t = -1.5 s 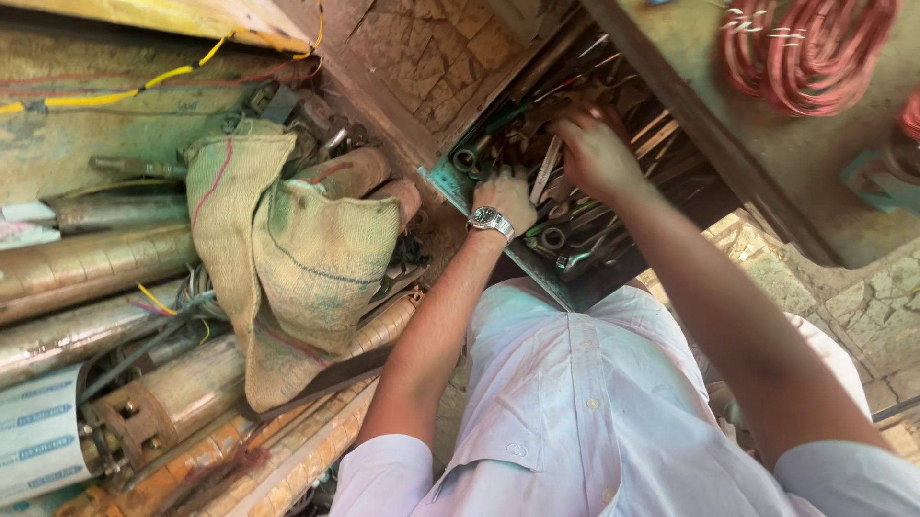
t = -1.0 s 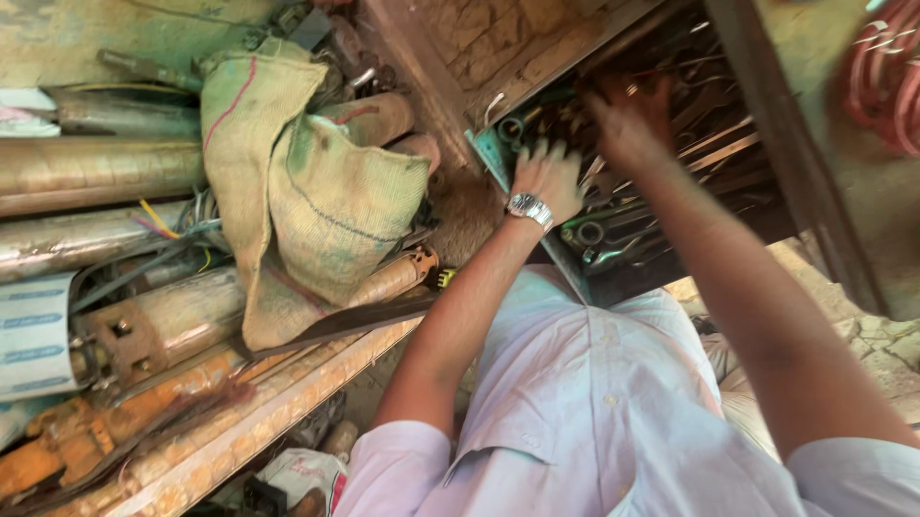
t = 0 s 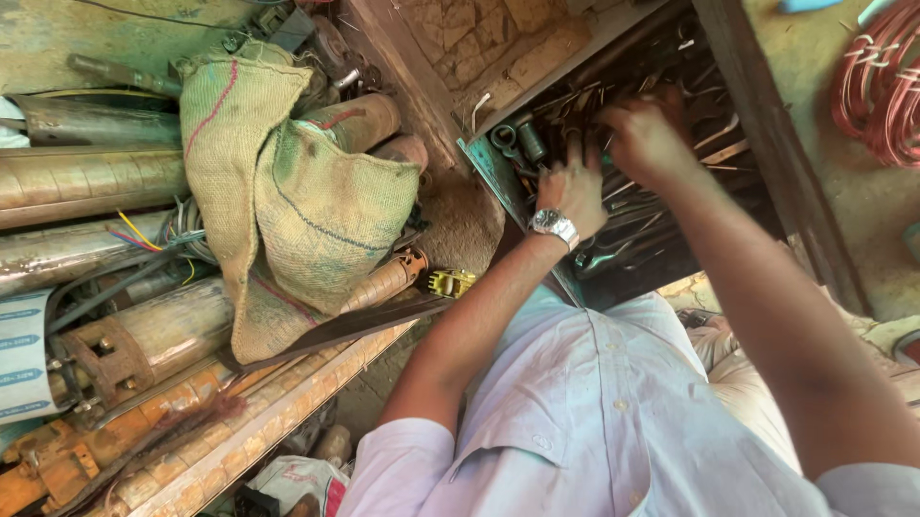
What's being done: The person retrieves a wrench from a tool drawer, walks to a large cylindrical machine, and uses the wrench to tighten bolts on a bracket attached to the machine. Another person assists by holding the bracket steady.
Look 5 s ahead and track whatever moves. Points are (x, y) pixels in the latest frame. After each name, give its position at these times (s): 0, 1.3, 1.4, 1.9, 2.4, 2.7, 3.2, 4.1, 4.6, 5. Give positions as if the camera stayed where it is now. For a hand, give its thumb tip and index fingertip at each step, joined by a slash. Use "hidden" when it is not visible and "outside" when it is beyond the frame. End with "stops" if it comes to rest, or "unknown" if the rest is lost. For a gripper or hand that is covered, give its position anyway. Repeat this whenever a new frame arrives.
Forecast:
double open-ended steel wrench: hidden hidden (564, 139) (708, 168) (669, 233) (682, 249) (704, 312) (688, 357) outside outside
left hand: (592, 206)/(585, 134) (595, 229)/(591, 202) (590, 231)/(589, 195) (539, 179)/(542, 132) (426, 167)/(424, 155) (494, 160)/(496, 154) (542, 151)/(545, 146) (691, 74)/(688, 77) (827, 214)/(809, 216) outside/(903, 216)
right hand: (624, 137)/(602, 120) (546, 165)/(540, 149) (560, 169)/(554, 155) (822, 153)/(829, 165) (668, 235)/(661, 221) (679, 264)/(684, 254) (706, 302)/(695, 299) (700, 348)/(687, 348) outside outside

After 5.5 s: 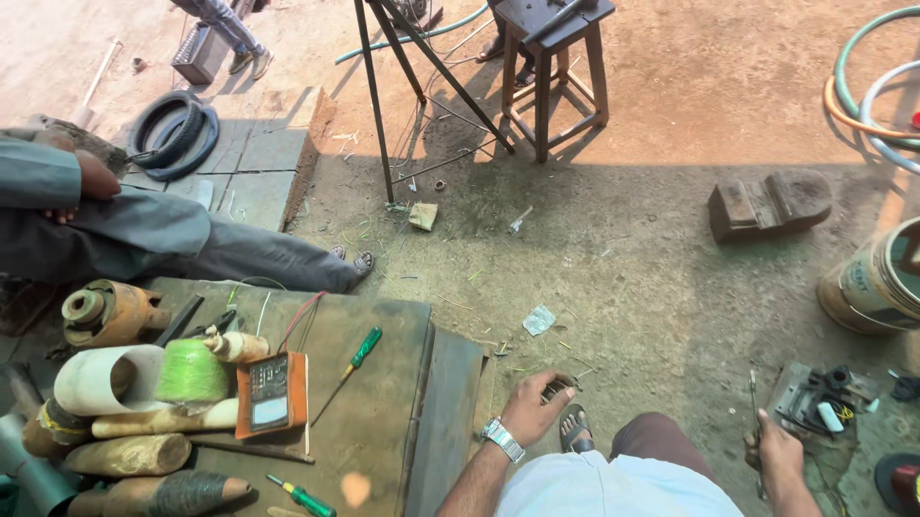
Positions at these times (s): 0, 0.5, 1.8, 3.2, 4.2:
double open-ended steel wrench: (756, 428) hidden (476, 49) (492, 39) (496, 42)
left hand: (571, 394)/(565, 385) (589, 217)/(578, 217) (482, 48)/(482, 51) (497, 34)/(498, 43) (502, 37)/(501, 46)
right hand: (756, 393)/(746, 417) (724, 281)/(726, 295) outside (556, 4)/(558, 3) (551, 10)/(553, 6)

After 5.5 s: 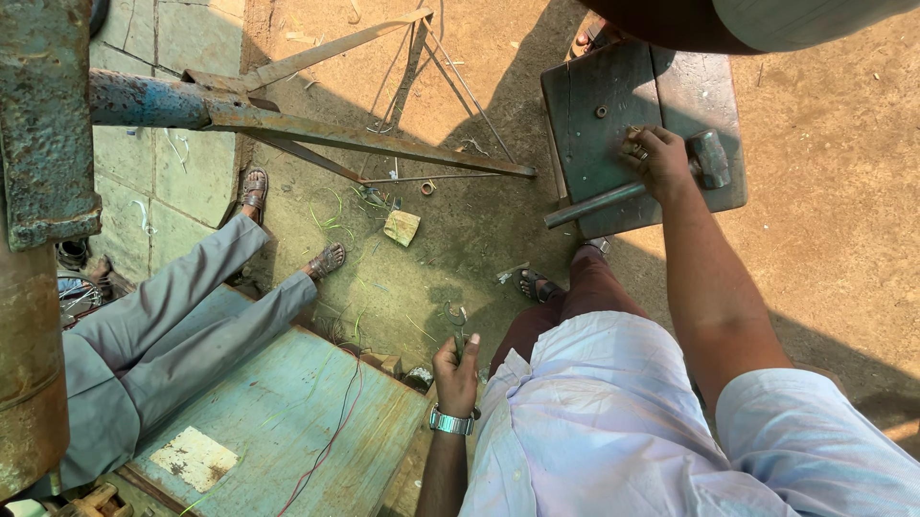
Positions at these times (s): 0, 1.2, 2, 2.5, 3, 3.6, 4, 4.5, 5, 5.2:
double open-ended steel wrench: (460, 339) (431, 362) (327, 444) (222, 377) (135, 290) (108, 214) (47, 202) (18, 54) outside outside
handful of metal nuts: (634, 142) (498, 229) (276, 420) hidden hidden hidden (90, 229) outside outside outside
left hand: (476, 338)/(472, 359) (444, 360)/(448, 375) (332, 443)/(343, 452) (226, 376)/(240, 384) (135, 288)/(156, 289) (103, 181)/(109, 206) (45, 180)/(54, 195) (0, 23)/(43, 42) outside outside
right hand: (624, 122)/(624, 121) (508, 199)/(516, 206) (337, 363)/(340, 362) (384, 313)/(389, 313) (323, 292)/(334, 293) (268, 284)/(283, 289) (195, 227)/(201, 229) outside outside outside

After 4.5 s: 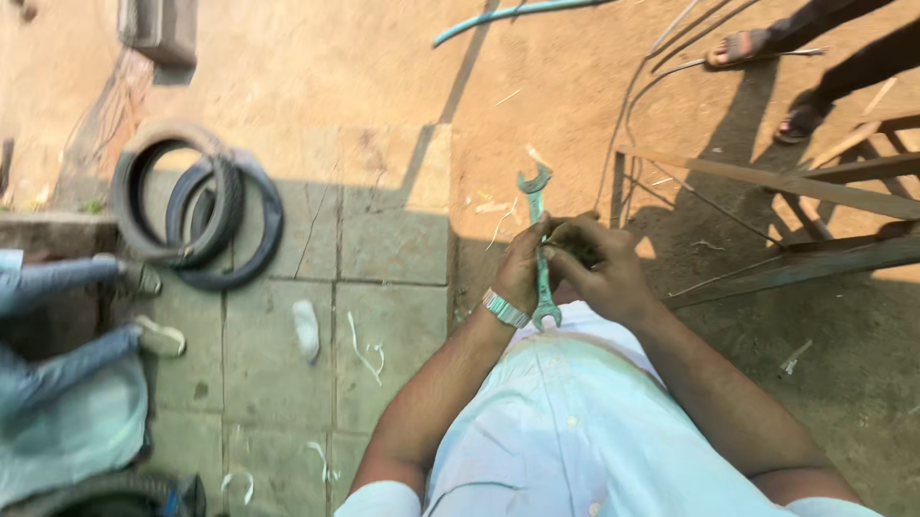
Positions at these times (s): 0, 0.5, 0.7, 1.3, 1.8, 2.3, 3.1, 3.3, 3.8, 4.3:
double open-ended steel wrench: (539, 247) (595, 83) (607, 24) outside outside outside (736, 24) (742, 41) (752, 41) (752, 44)
handful of metal nuts: (575, 244) (664, 128) (661, 74) outside outside hidden hidden hidden hidden hidden
left hand: (538, 215)/(580, 223) (624, 106)/(619, 120) (628, 53)/(620, 68) outside outside outside outside outside outside outside
right hand: (549, 254)/(554, 244) (629, 127)/(627, 124) (630, 73)/(630, 65) outside outside outside (683, 47)/(677, 53) (689, 63)/(679, 73) (704, 74)/(693, 84) (698, 75)/(685, 91)

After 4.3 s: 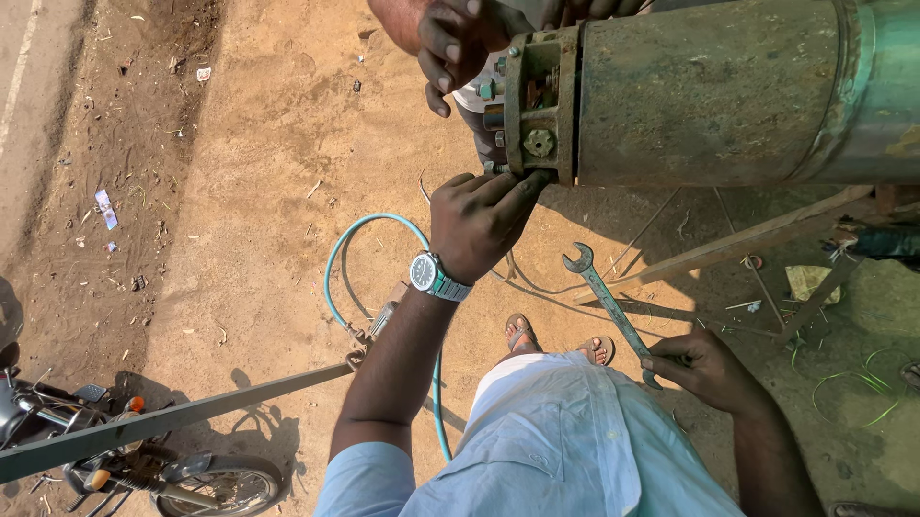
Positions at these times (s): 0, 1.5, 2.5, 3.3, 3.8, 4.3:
double open-ended steel wrench: (614, 312) (614, 270) (632, 268) (644, 266) (648, 266) (650, 260)
left hand: (538, 189)/(544, 171) (585, 332)/(588, 312) (539, 195)/(551, 174) (530, 195)/(533, 170) (532, 185)/(532, 168) (533, 181)/(537, 168)
right hand: (647, 367)/(658, 376) (622, 286)/(601, 294) (636, 283)/(628, 297) (645, 282)/(636, 298) stops

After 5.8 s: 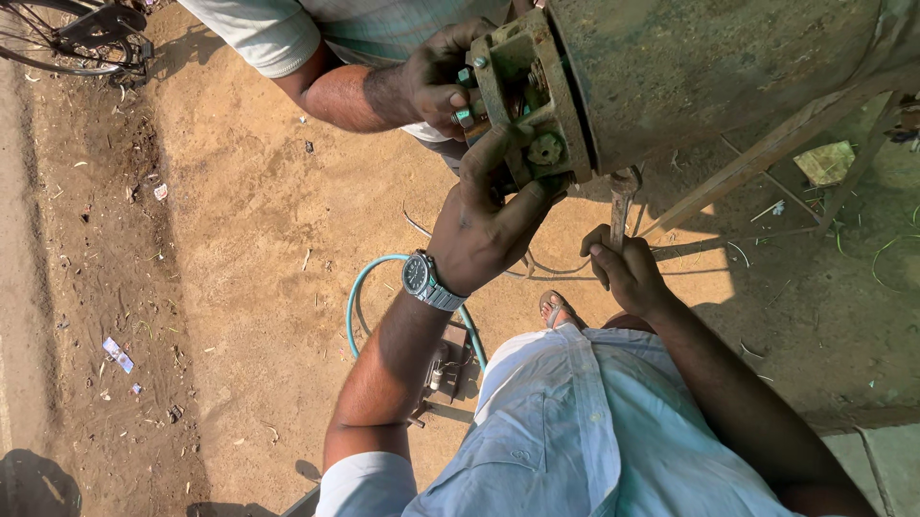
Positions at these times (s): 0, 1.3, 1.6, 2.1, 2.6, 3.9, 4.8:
double open-ended steel wrench: (618, 230) (613, 239) (625, 238) (626, 220) (640, 224) (650, 218) (653, 232)
left hand: (551, 198)/(541, 184) (545, 192)/(535, 182) (549, 192)/(541, 181) (538, 189)/(539, 174) (540, 190)/(530, 177) (542, 173)/(540, 160) (541, 179)/(537, 165)
right hand: (597, 248)/(588, 260) (609, 260)/(601, 274) (619, 256)/(614, 272) (611, 234)/(592, 250) (621, 242)/(602, 262) (630, 241)/(621, 255) (634, 251)/(622, 269)

